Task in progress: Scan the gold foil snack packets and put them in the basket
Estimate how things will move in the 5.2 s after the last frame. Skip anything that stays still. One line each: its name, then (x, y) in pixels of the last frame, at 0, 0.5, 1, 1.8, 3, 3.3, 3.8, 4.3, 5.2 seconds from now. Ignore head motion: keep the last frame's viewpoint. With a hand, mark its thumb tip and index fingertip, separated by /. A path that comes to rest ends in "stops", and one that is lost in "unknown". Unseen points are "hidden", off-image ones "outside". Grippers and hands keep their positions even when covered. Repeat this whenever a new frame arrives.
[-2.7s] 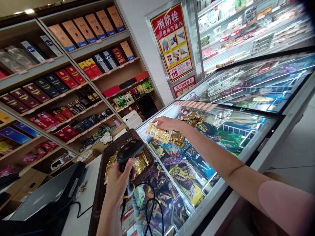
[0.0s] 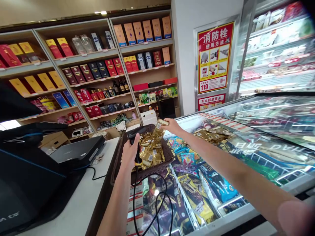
black handheld barcode scanner: hidden (159, 136) (164, 139) (147, 135) (115, 136) (136, 133) (162, 138) (163, 138) (139, 133)
gold foil snack packet: (158, 132) (184, 133) (182, 137) (191, 138) hidden hidden hidden hidden hidden
gold foil snack packet: hidden hidden hidden hidden (140, 142) (172, 133) (184, 138) (183, 139) (196, 140)
right hand: (160, 127)/(163, 125) (179, 123)/(181, 126) (177, 126)/(178, 129) (192, 131)/(194, 130) (140, 144)/(142, 142) (173, 123)/(172, 124) (176, 127)/(177, 129) (175, 128)/(176, 129) (191, 126)/(194, 124)

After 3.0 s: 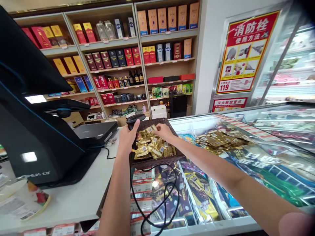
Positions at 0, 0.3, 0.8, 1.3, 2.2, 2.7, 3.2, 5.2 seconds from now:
black handheld barcode scanner: (134, 121) (154, 120) (182, 129) (182, 129) (158, 121) (134, 122) (126, 121) (160, 119)
gold foil snack packet: (153, 131) (187, 127) (199, 135) (198, 135) (210, 139) hidden hidden hidden
left hand: (140, 121)/(138, 128) (160, 124)/(156, 130) (187, 133)/(179, 141) (187, 134)/(178, 141) (163, 125)/(157, 132) (138, 122)/(136, 130) (130, 120)/(131, 129) (165, 123)/(158, 131)
right hand: (153, 133)/(155, 131) (190, 118)/(188, 118) (193, 122)/(193, 124) (192, 123)/(192, 124) (208, 124)/(211, 123) (151, 135)/(147, 133) (141, 137)/(140, 138) unknown

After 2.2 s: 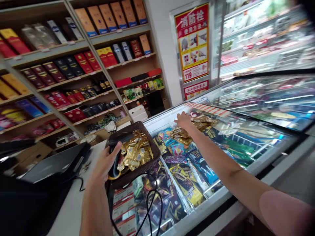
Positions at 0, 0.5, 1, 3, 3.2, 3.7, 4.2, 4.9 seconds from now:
black handheld barcode scanner: (117, 140) (87, 151) (74, 155) (118, 138) (107, 145) (97, 149) (99, 147) (135, 138)
gold foil snack packet: hidden hidden hidden hidden hidden hidden (132, 140) (161, 129)
left hand: (122, 144)/(121, 151) (90, 151)/(95, 158) (76, 154)/(86, 160) (122, 142)/(120, 150) (113, 145)/(111, 152) (102, 148)/(105, 154) (103, 147)/(107, 152) (140, 140)/(138, 147)
right hand: (175, 120)/(178, 118) (124, 151)/(120, 149) (114, 156)/(113, 158) unknown

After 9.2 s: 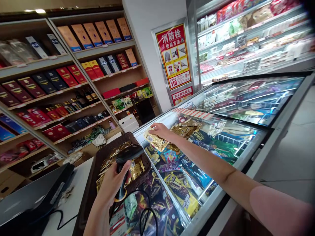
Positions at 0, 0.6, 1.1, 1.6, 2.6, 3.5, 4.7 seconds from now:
black handheld barcode scanner: (128, 155) (133, 155) (106, 159) (87, 170) (113, 158) (121, 155) (120, 154)
gold foil snack packet: (156, 140) (163, 138) (174, 138) hidden hidden hidden hidden
gold foil snack packet: hidden hidden hidden hidden (150, 137) (152, 139) (183, 122)
left hand: (132, 161)/(130, 169) (139, 161)/(135, 169) (112, 163)/(111, 170) (92, 170)/(95, 176) (116, 162)/(117, 170) (126, 160)/(125, 167) (125, 157)/(122, 164)
right hand: (149, 132)/(151, 131) (156, 129)/(157, 127) (171, 129)/(172, 126) (134, 155)/(127, 159) (148, 137)/(148, 134) (154, 138)/(153, 133) (185, 120)/(185, 118)

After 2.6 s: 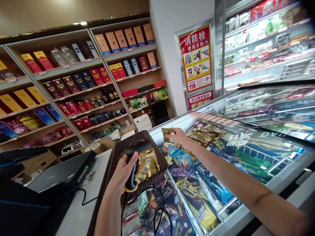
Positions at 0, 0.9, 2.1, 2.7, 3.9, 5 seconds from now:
black handheld barcode scanner: (136, 149) (144, 147) (142, 147) (119, 150) (124, 148) (164, 131)
gold foil snack packet: (169, 136) (171, 138) (203, 125) hidden hidden hidden
gold foil snack packet: hidden hidden hidden hidden (144, 157) (186, 125)
left hand: (139, 153)/(138, 161) (149, 153)/(146, 160) (147, 150)/(143, 157) (124, 152)/(124, 158) (128, 151)/(129, 155) (168, 135)/(166, 141)
right hand: (166, 135)/(167, 133) (173, 137)/(172, 132) (207, 124)/(207, 122) (160, 148)/(155, 146) (150, 163)/(148, 156) (186, 121)/(187, 124)

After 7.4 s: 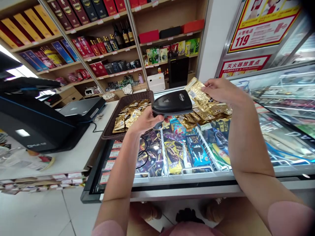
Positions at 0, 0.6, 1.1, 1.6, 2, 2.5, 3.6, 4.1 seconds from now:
black handheld barcode scanner: (171, 104) (193, 131) (153, 95) (158, 100) (147, 95) (122, 97) (125, 94) (148, 96)
gold foil snack packet: (199, 94) (204, 93) (194, 95) (192, 96) (221, 94) (202, 108) hidden hidden
gold foil snack packet: hidden hidden hidden hidden hidden hidden (146, 101) (183, 100)
left hand: (165, 119)/(171, 118) (187, 141)/(183, 137) (155, 101)/(156, 107) (160, 106)/(159, 112) (149, 100)/(148, 105) (127, 100)/(124, 107) (128, 99)/(126, 105) (150, 102)/(148, 108)
right hand: (200, 89)/(202, 92) (208, 88)/(208, 90) (196, 89)/(198, 92) (195, 91)/(195, 92) (224, 91)/(223, 92) (199, 95)/(199, 96) (151, 105)/(151, 100) (188, 100)/(185, 97)

